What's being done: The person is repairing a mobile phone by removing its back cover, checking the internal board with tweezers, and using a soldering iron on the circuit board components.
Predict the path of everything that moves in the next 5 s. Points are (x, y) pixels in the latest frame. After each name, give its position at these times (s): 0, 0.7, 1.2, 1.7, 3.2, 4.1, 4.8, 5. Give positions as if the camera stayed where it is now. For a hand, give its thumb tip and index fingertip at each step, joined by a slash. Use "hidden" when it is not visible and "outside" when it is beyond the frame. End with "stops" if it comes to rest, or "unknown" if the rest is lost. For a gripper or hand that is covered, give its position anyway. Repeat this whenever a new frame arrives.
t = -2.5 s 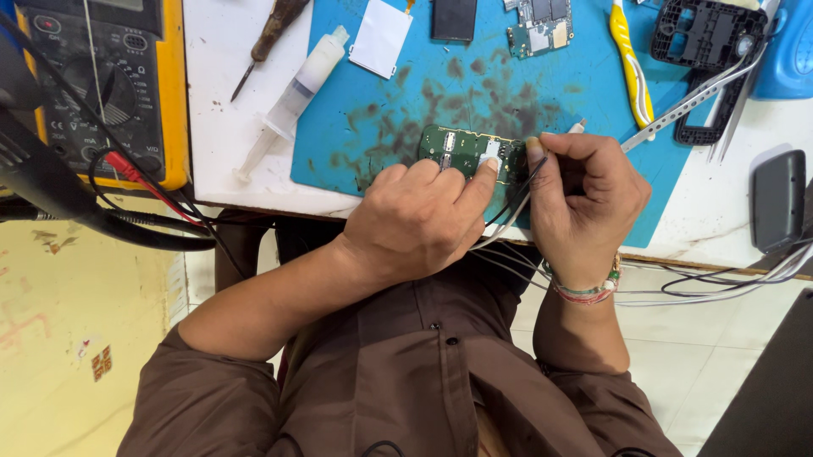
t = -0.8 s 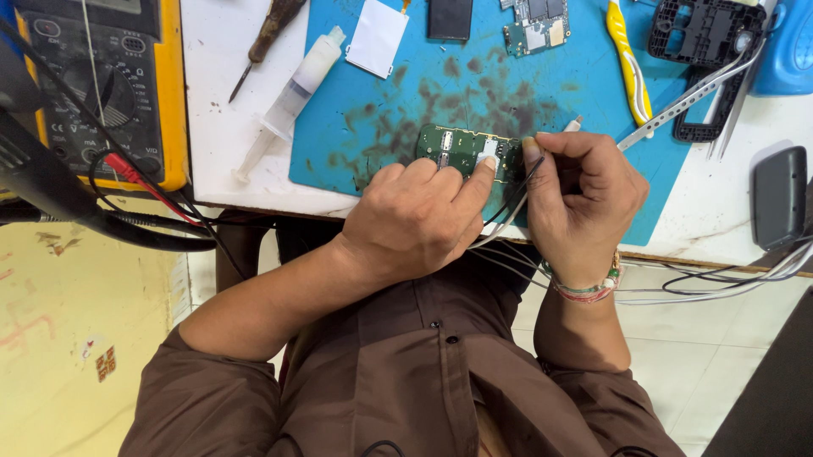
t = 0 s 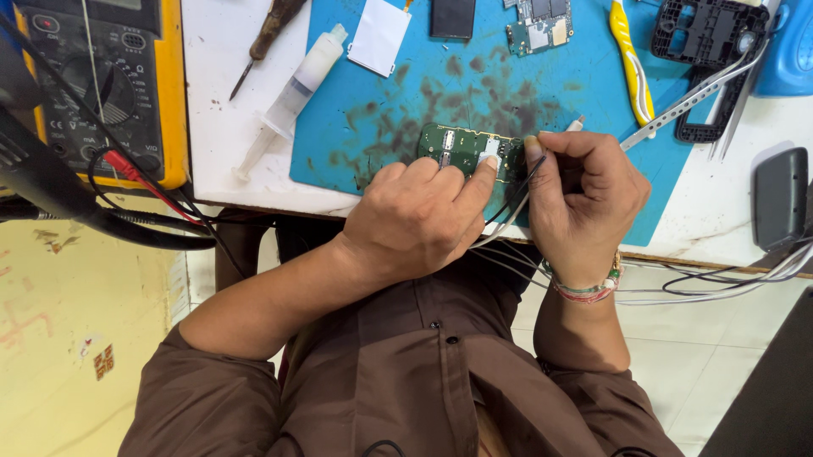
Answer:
black test probe with lead: (536, 165) (536, 164) (549, 161) (477, 243) (477, 242) (467, 237) (462, 234) (460, 237)
left hand: (477, 202)/(489, 159) (477, 200)/(489, 160) (469, 203)/(501, 169) (266, 276)/(234, 243) outside (92, 187)/(116, 183) unknown
right hand: (536, 141)/(547, 148) (537, 138)/(549, 147) (552, 134)/(565, 136) (504, 268)/(503, 259) (486, 248)/(503, 240) (477, 241)/(490, 235) (476, 239)/(488, 235) (471, 237)/(483, 233)

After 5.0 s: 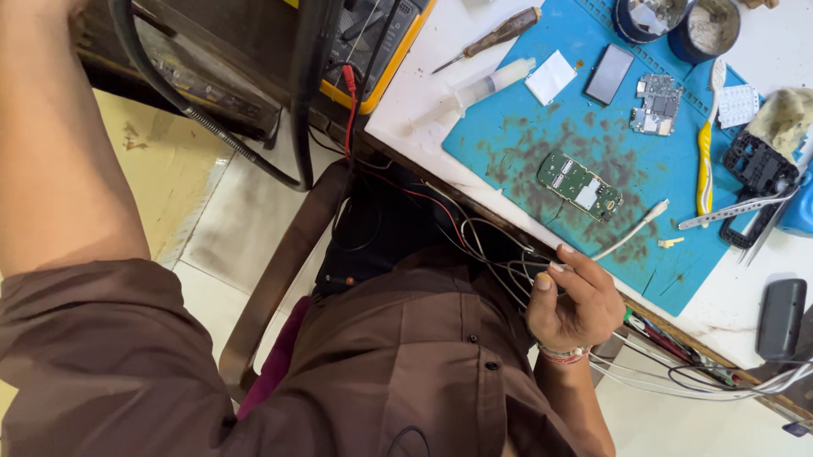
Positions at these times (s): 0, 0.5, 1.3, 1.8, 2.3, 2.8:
black test probe with lead: (536, 264) (537, 254) (539, 228) (526, 252) (526, 254) (518, 258)
left hand: outside outside/(264, 2) outside outside (121, 44)/(147, 37) (125, 47)/(136, 66)
right hand: (546, 266)/(558, 266) (570, 244)/(578, 244) (554, 224)/(568, 226) (548, 243)/(561, 246) stops

